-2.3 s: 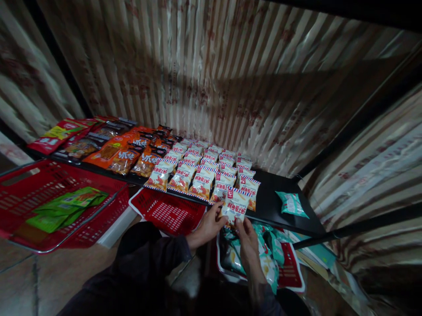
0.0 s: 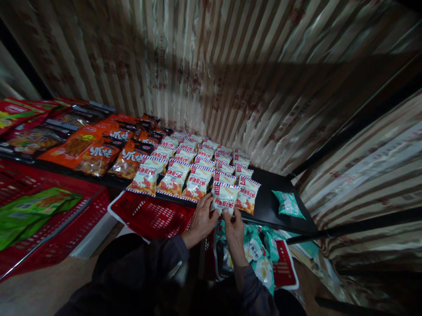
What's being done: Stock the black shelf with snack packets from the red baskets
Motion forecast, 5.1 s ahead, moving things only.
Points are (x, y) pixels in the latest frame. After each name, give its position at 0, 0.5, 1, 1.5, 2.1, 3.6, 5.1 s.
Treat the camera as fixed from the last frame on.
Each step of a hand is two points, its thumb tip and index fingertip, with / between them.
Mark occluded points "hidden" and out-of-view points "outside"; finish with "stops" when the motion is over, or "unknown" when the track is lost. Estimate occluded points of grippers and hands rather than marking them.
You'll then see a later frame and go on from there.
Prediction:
white and orange snack packet with striped edges: (224, 200) (222, 200) (213, 198) (182, 186) (176, 185) (177, 180) (174, 177)
white and orange snack packet with striped edges: (247, 195) (247, 195) (247, 195) (247, 195) (247, 195) (247, 195) (241, 203)
left hand: (215, 210)/(215, 198) (212, 209)/(213, 197) (202, 207)/(203, 195) (176, 192)/(173, 183) (171, 190)/(167, 180) (175, 187)/(168, 175) (240, 209)/(234, 192)
right hand: (226, 210)/(228, 203) (223, 211)/(226, 205) (212, 208)/(214, 202) (182, 197)/(185, 189) (176, 195)/(179, 190) (189, 203)/(195, 189) (256, 209)/(254, 199)

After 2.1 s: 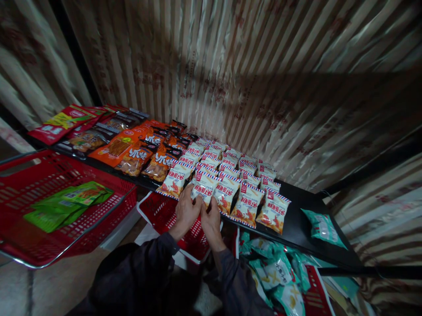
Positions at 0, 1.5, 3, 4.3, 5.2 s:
left hand: (198, 195)/(194, 185) (202, 193)/(195, 180) (269, 225)/(263, 205) (275, 225)/(273, 204) (271, 220)/(270, 199)
right hand: (203, 201)/(204, 196) (215, 210)/(222, 197) (288, 227)/(283, 216) (279, 216)/(280, 204) (276, 208)/(278, 198)

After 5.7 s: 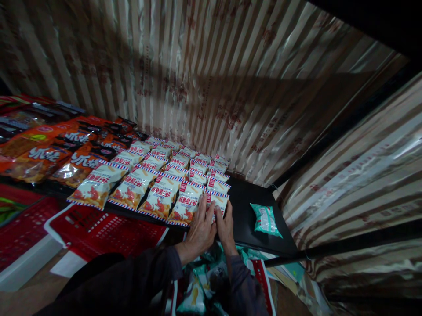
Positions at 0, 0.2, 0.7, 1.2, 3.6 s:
left hand: (211, 222)/(215, 201) (212, 221)/(217, 203) (212, 219)/(220, 204) (213, 219)/(220, 202) (215, 212)/(218, 192)
right hand: (218, 207)/(226, 199) (220, 208)/(227, 200) (223, 207)/(225, 199) (224, 207)/(225, 200) (230, 168)/(223, 168)

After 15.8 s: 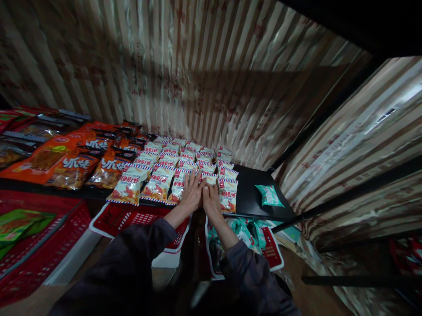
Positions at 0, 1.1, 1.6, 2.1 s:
left hand: (204, 190)/(206, 179) (202, 190)/(205, 180) (223, 200)/(225, 187) (230, 200)/(234, 188)
right hand: (206, 187)/(205, 183) (205, 191)/(206, 186) (243, 189)/(246, 183) unknown

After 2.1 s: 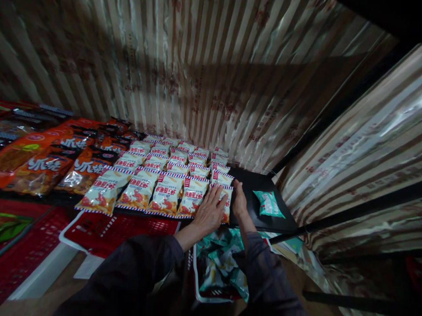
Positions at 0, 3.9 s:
left hand: (222, 209)/(227, 196) (222, 237)/(227, 237)

